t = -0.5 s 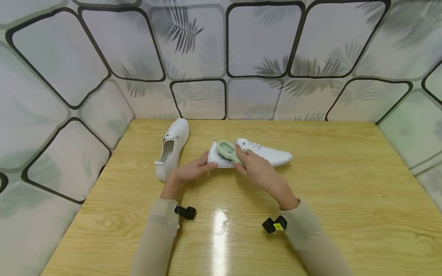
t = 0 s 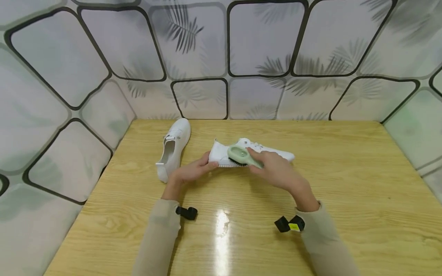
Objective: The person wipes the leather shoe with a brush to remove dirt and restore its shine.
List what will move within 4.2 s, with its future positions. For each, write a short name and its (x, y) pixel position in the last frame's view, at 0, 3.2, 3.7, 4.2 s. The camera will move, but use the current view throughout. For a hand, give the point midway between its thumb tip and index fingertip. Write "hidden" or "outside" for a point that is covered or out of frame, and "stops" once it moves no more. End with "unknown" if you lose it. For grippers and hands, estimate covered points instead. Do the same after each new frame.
pale green shoe brush: (244, 157) hidden (268, 150) (269, 150)

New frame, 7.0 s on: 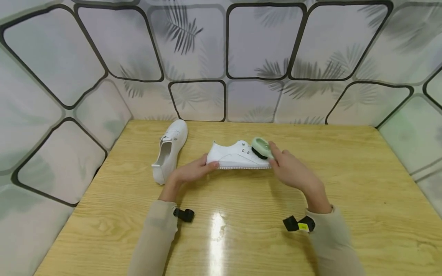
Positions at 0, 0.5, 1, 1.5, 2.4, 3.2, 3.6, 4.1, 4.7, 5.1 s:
pale green shoe brush: (264, 150) (269, 153) (270, 151) (269, 151) (284, 153) (265, 151) (268, 149) (265, 149) (251, 155) (246, 154)
right hand: (269, 151) (277, 152) (278, 151) (276, 151) (286, 151) (273, 150) (275, 149) (274, 151) (260, 156) (256, 154)

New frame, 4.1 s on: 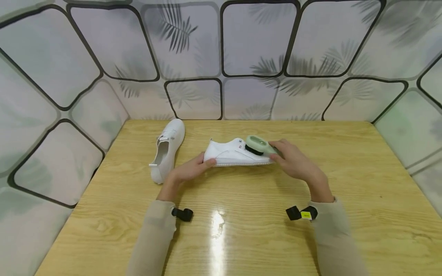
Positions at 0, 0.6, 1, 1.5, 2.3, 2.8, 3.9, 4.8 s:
pale green shoe brush: (262, 146) (248, 153) (242, 152) (242, 154) (234, 156) (226, 153) (224, 151) (247, 148)
right hand: (270, 149) (257, 154) (252, 152) (250, 154) (237, 156) (229, 154) (230, 154) (254, 150)

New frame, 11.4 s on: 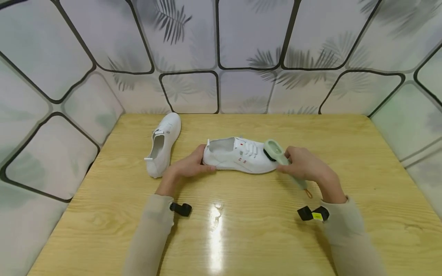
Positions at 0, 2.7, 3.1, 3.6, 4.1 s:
pale green shoe brush: (278, 154) hidden (293, 150) (286, 144) (285, 142)
left hand: (213, 156) (212, 157) (210, 153) (208, 151) (210, 147)

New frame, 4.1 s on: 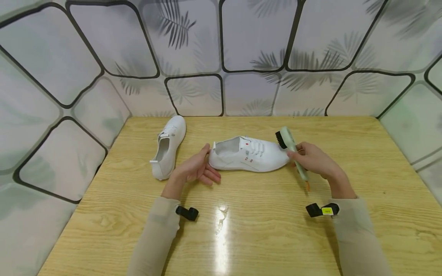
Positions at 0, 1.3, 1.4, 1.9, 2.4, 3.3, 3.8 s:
pale green shoe brush: (290, 144) (293, 134) (289, 135) (239, 152) (240, 151) (241, 151) (243, 153)
right hand: (288, 152) (292, 142) (289, 142) (246, 156) unknown

